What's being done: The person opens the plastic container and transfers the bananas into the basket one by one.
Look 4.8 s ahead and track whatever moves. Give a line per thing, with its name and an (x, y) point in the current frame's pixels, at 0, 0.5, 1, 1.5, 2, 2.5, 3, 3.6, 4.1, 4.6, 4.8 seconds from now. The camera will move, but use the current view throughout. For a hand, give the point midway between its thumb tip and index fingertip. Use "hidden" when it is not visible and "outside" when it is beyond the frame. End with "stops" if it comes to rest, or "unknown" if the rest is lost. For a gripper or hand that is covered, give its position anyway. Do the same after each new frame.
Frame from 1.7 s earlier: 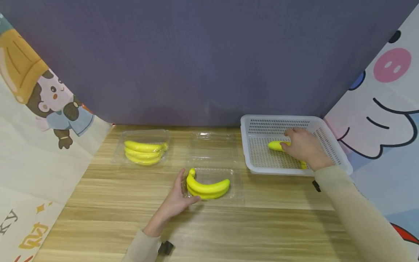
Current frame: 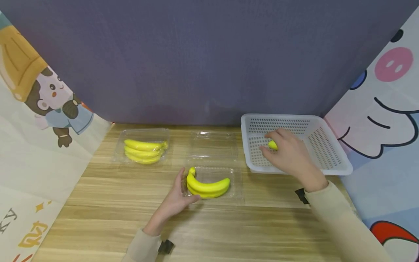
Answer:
right hand: (266, 144) (257, 150) (247, 158) (239, 160) (231, 162) (221, 169) (213, 176) (208, 182) (204, 187) stops

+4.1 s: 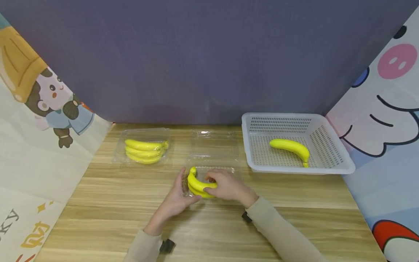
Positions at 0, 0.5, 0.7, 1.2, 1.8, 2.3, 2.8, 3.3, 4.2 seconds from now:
pair of yellow bananas: (206, 188) (207, 187) (207, 186) (207, 184) (207, 182) (209, 177) (212, 170) (217, 163) (235, 147)
right hand: (205, 187) (205, 189) (206, 189) (205, 189) (207, 186) (210, 180) (216, 175) (221, 169) (240, 151)

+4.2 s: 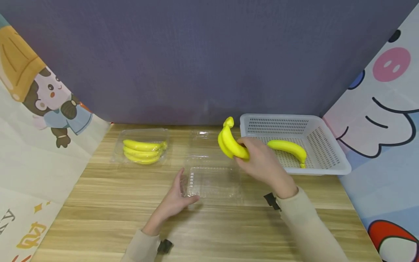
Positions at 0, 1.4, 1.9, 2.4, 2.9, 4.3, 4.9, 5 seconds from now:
pair of yellow bananas: (234, 148) (256, 140) (265, 139) (267, 143) (267, 149) (268, 157) stops
right hand: (238, 152) (261, 144) (269, 143) (271, 145) (271, 150) (269, 156) (270, 153) (270, 150)

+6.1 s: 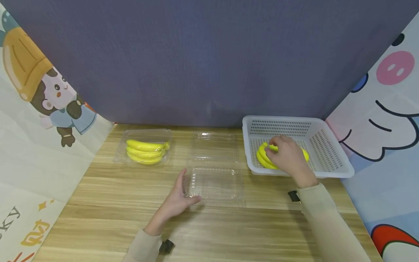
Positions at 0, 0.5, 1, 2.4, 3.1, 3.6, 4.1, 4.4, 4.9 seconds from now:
clear plastic clamshell container: (214, 180) (214, 180) (214, 180) (207, 180) (206, 179) (205, 179) (205, 178) stops
right hand: (271, 148) (267, 150) (258, 152) (229, 143) (225, 146) (224, 159) (225, 150) (225, 147) (231, 136)

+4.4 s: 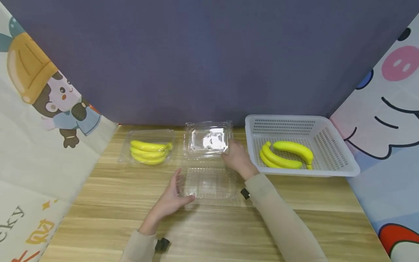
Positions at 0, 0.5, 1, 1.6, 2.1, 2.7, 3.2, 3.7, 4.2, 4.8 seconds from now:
right hand: (228, 147) (234, 136) (236, 132) (241, 134) (243, 155) (242, 175) (241, 185) (239, 194) (243, 197) (223, 175)

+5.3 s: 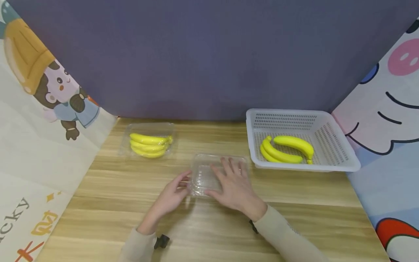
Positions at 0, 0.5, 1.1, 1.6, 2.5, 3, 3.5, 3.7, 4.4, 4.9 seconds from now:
clear plastic clamshell container: (219, 177) (228, 182) (239, 193) (253, 199) (283, 197) (301, 197) (319, 195) (322, 197) (328, 201) (328, 201)
clear plastic box of three bananas: (149, 141) (149, 141) (149, 141) (149, 141) (149, 141) (149, 141) (150, 141) (150, 142) (154, 144) (159, 146)
left hand: (192, 181) (185, 173) (166, 152) (149, 139) (139, 132) (140, 132) (141, 135) (142, 135) (146, 139) (151, 142)
right hand: (210, 179) (220, 186) (232, 199) (245, 205) (278, 203) (296, 203) (316, 202) (321, 201) (307, 170) (278, 160)

